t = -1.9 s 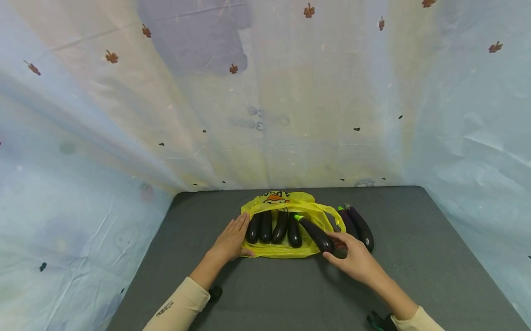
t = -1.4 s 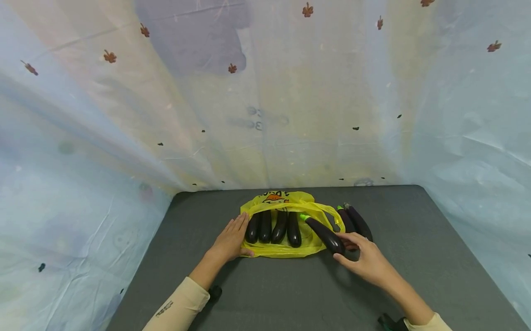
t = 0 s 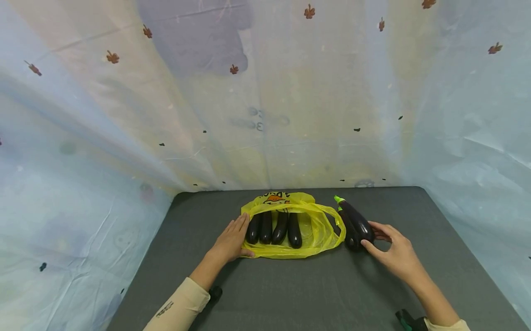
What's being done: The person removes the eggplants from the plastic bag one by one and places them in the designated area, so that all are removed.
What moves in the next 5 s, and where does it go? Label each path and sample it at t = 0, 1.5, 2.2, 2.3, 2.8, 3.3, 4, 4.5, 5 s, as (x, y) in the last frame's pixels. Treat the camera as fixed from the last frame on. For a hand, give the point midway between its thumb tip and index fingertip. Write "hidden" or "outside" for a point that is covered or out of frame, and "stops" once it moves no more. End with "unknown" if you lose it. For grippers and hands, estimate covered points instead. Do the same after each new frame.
dark eggplant with bright green stem: (357, 221) (375, 222) (376, 227) stops
right hand: (362, 233) (379, 235) (380, 239) (380, 239) (379, 240) (379, 239) (374, 234) (357, 234) (338, 236)

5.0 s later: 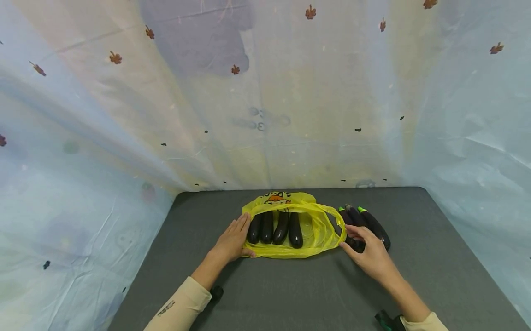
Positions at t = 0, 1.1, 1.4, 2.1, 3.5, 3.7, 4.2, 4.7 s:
dark eggplant with small green stem: (295, 231) (295, 231) (295, 231) (295, 231) (297, 230) (297, 230) (305, 229) (314, 232)
right hand: (340, 236) (307, 239) (300, 240) (293, 238) (295, 237) (297, 237) (307, 237) (318, 239)

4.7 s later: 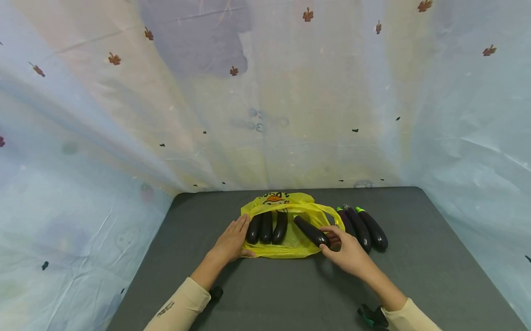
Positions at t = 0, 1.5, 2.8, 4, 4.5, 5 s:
dark eggplant with small green stem: (312, 232) (358, 225) (388, 221) stops
right hand: (316, 239) (367, 235) (393, 231) (392, 236) (393, 233) (381, 229)

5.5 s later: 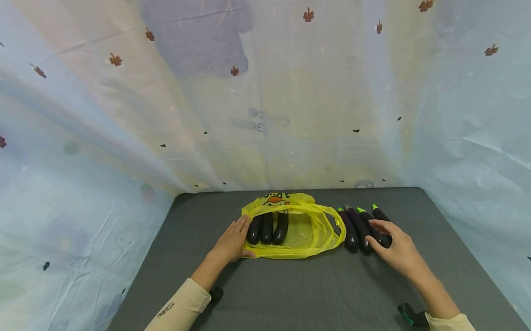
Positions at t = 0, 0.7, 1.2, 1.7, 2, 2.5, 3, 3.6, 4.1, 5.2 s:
right hand: (366, 232) (335, 236) (320, 236) (303, 235) (295, 236) (287, 235) (281, 236) (278, 235) (277, 235) (284, 235)

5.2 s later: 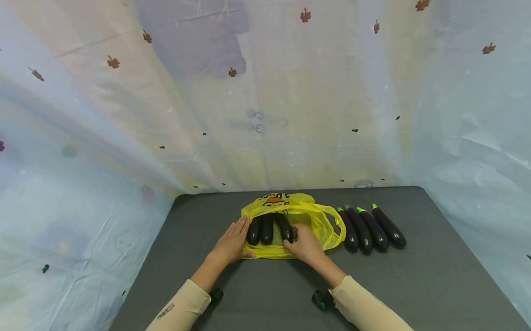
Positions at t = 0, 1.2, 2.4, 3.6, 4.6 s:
long curved purple eggplant: (285, 227) (292, 225) (305, 229) (338, 223) (372, 213)
right hand: (284, 235) (295, 233) (315, 238) (356, 235) (388, 225)

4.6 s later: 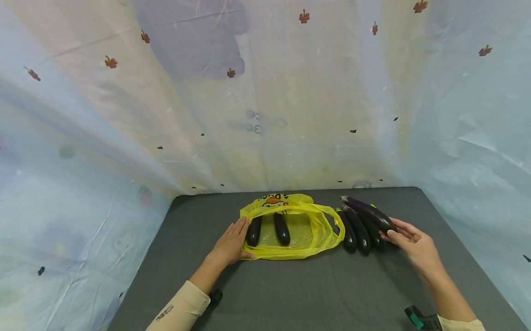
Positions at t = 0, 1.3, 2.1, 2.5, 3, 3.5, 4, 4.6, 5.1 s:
long curved purple eggplant: (371, 213) (399, 211) (400, 219) (399, 221) stops
right hand: (386, 226) (408, 225) (411, 232) (410, 235) (408, 239) stops

